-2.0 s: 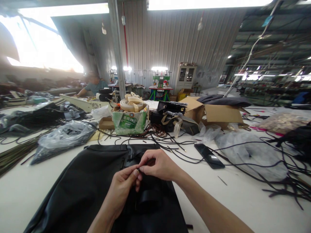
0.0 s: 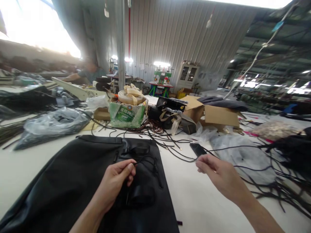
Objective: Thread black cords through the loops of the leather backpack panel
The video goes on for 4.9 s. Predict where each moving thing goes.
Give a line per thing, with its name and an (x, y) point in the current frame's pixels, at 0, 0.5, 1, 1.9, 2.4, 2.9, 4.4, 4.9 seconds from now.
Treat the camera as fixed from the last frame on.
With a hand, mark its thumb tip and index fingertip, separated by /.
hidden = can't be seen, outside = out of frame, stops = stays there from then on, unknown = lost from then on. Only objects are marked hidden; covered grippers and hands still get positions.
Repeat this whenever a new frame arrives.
left hand: (136, 164)/(137, 163) (135, 164)/(137, 163) (135, 164)/(136, 164) (134, 163)/(136, 163) (136, 164)/(137, 163) (137, 166)/(138, 164) (137, 165)/(139, 162) (135, 163)/(134, 153)
right hand: (196, 160)/(196, 165) (144, 168)/(136, 168) (143, 169)/(135, 169) (142, 167)/(135, 167) (143, 169)/(136, 171) (144, 171)/(138, 175) (143, 169)/(137, 170) (143, 165)/(138, 167)

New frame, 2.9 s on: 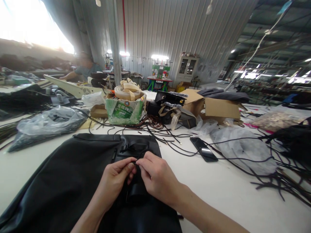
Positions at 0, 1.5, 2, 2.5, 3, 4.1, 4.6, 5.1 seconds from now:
left hand: (137, 164)/(138, 161) (136, 163)/(139, 160) (134, 161)/(133, 150) (134, 165)/(136, 162) (137, 168)/(138, 166) (135, 165)/(135, 162) (137, 168)/(138, 167) (132, 162)/(132, 155)
right hand: (143, 168)/(138, 173) (142, 167)/(136, 168) (142, 163)/(137, 165) (141, 165)/(135, 161) (140, 166)/(135, 167) (139, 166)/(136, 168) (140, 169)/(138, 175) (139, 164)/(138, 169)

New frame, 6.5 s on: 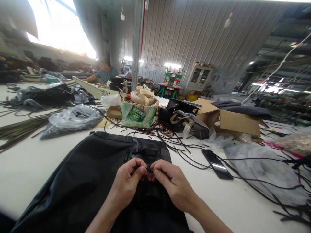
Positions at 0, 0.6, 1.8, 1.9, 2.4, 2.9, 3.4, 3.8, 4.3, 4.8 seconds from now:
black cord: (149, 170) (155, 167) (139, 163) (140, 163) (142, 165) (152, 166) (147, 170) (145, 169) stops
left hand: (147, 165)/(146, 171) (146, 166)/(146, 172) (123, 152)/(122, 153) (125, 152)/(124, 155) (130, 154)/(131, 145) (137, 156)/(141, 151) (142, 159)/(139, 148) (139, 156)/(139, 151) (140, 159)/(136, 161) (135, 155)/(138, 157)
right hand: (154, 170)/(153, 179) (223, 191)/(224, 197) (156, 165)/(156, 176) (158, 166)/(158, 177) (153, 174)/(151, 178) (168, 158)/(163, 154) (159, 176)/(151, 174) (158, 175)/(151, 171) stops

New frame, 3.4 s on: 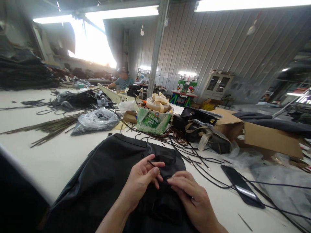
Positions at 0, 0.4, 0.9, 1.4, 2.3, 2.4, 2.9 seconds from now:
black cord: (163, 177) (161, 176) (163, 175) (161, 174) (167, 176) (165, 176) (172, 180)
left hand: (160, 165)/(155, 154) (157, 162)/(155, 157) (158, 165)/(153, 167) (153, 160)/(154, 162) (147, 157)/(150, 159) (139, 153)/(151, 159) (171, 189)/(174, 183)
right hand: (175, 185)/(167, 182) (174, 185)/(167, 179) (173, 186)/(167, 179) (173, 185)/(168, 179) (185, 179)/(181, 178) (179, 185)/(177, 184) (179, 186)/(176, 186)

